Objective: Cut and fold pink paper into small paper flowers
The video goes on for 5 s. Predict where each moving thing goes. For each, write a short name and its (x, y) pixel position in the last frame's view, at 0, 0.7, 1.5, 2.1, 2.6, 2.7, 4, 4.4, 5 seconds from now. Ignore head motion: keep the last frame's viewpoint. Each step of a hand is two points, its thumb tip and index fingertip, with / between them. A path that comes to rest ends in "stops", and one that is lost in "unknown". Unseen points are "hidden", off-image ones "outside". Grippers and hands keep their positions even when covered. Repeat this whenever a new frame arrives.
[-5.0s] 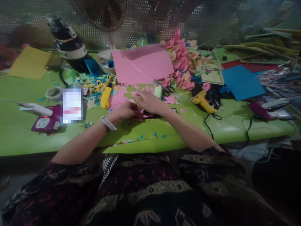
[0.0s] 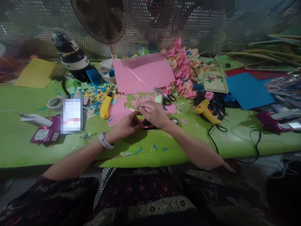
pink paper flower: (141, 117) (138, 109) (137, 106) (138, 106) (138, 107) (138, 107) (138, 113) (138, 114) (137, 110)
left hand: (144, 125)/(144, 116) (135, 112)/(136, 107) (134, 108)/(133, 100) (134, 108)/(133, 99) (134, 108)/(133, 100) (134, 108)/(133, 100) (140, 121)/(138, 108) (139, 117)/(138, 107) (135, 110)/(138, 101)
right hand: (139, 107)/(137, 112) (141, 106)/(138, 107) (141, 108)/(139, 108) (140, 109)/(139, 109) (141, 108)/(140, 109) (141, 109)/(139, 109) (139, 117)/(135, 113) (138, 114)/(135, 112) (142, 107)/(143, 114)

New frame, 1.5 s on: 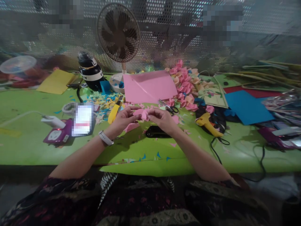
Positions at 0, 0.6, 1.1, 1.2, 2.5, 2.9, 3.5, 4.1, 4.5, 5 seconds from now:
pink paper flower: (143, 115) (144, 115) (144, 115) (144, 115) (145, 121) (145, 122) (144, 118) (144, 114) (144, 116) (144, 116)
left hand: (141, 116)/(140, 109) (141, 116)/(140, 108) (141, 116)/(140, 109) (141, 116)/(140, 109) (146, 128)/(145, 117) (145, 124)/(144, 115) (142, 118)/(144, 110) (142, 118)/(141, 107) (140, 116)/(142, 112) (140, 118)/(142, 112)
right hand: (147, 116)/(145, 117) (147, 117)/(145, 117) (147, 117)/(146, 118) (147, 118)/(145, 117) (146, 124)/(142, 120) (144, 121)/(141, 120) (148, 116)/(148, 122) (147, 118)/(148, 120) stops

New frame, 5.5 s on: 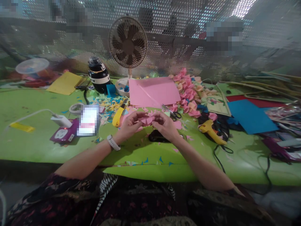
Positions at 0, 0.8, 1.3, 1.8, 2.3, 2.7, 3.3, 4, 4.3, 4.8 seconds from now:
left hand: (145, 122)/(146, 114) (145, 121)/(143, 109) (145, 121)/(142, 110) (144, 119)/(140, 109) (145, 119)/(142, 111) (147, 120)/(146, 117) (142, 117)/(145, 112) (143, 118)/(145, 114) (145, 121)/(148, 116) (142, 119)/(146, 117)
right hand: (152, 123)/(151, 119) (151, 121)/(147, 118) (151, 123)/(144, 118) (144, 129)/(141, 117) (151, 124)/(148, 113) (151, 122)/(146, 120) (152, 119)/(148, 119) (152, 119)/(149, 119) (152, 121)/(147, 119) (154, 120)/(151, 114)

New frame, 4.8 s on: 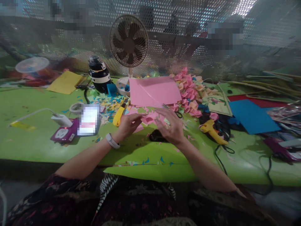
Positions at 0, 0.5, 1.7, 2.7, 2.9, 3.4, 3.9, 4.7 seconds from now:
left hand: (143, 119)/(147, 116) (145, 120)/(148, 118) (143, 122)/(148, 119) (145, 124)/(146, 125) (145, 124)/(147, 124) (145, 125)/(148, 123) (149, 140)/(148, 118) (161, 144)/(159, 117)
right hand: (155, 120)/(152, 114) (157, 117)/(154, 113) (154, 121)/(148, 120) (151, 124)/(148, 126) (151, 125)/(148, 126) (150, 126)/(146, 125) (146, 140)/(140, 118) (132, 150)/(151, 115)

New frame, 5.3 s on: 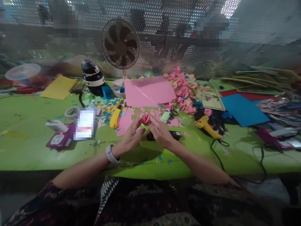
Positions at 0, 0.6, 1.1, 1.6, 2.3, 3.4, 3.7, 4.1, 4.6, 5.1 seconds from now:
pink paper flower: (145, 119) (146, 120) (143, 120) (146, 118) (146, 119) (144, 117) (145, 115) (151, 113) (150, 116) (150, 116)
left hand: (145, 128)/(141, 109) (144, 123)/(147, 115) (144, 122)/(146, 120) (143, 121)/(145, 116) (144, 121)/(144, 117) (142, 120)/(141, 122) (142, 118)/(140, 121) (139, 116)/(138, 116) (139, 122)/(139, 119) (139, 124)/(139, 122)
right hand: (148, 123)/(145, 112) (150, 119)/(144, 114) (147, 125)/(143, 113) (148, 121)/(146, 115) (147, 122)/(149, 118) (148, 121)/(148, 118) (149, 119)/(148, 120) (155, 113)/(154, 115) (165, 109)/(162, 109) (175, 110)/(174, 110)

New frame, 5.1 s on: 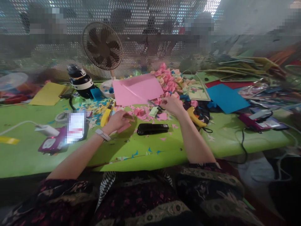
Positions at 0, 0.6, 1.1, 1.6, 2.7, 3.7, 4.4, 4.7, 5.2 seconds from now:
black-handled scissors: (157, 107) (157, 106) (157, 106) (162, 105) (146, 101) (134, 113) stops
small pale paper piece: hidden hidden hidden (130, 111) (131, 112) (121, 103) stops
left hand: (130, 121)/(130, 119) (134, 122)/(133, 120) (133, 117)/(130, 116) (133, 114)/(130, 111) (132, 111)/(129, 113) (119, 103)/(117, 103) (121, 104)/(120, 104) (118, 102)/(117, 103) (118, 102)/(118, 103)
right hand: (163, 105)/(162, 105) (161, 111)/(162, 108) (162, 111)/(164, 109) (164, 108)/(166, 108) (145, 108)/(149, 107) (138, 121)/(143, 121) stops

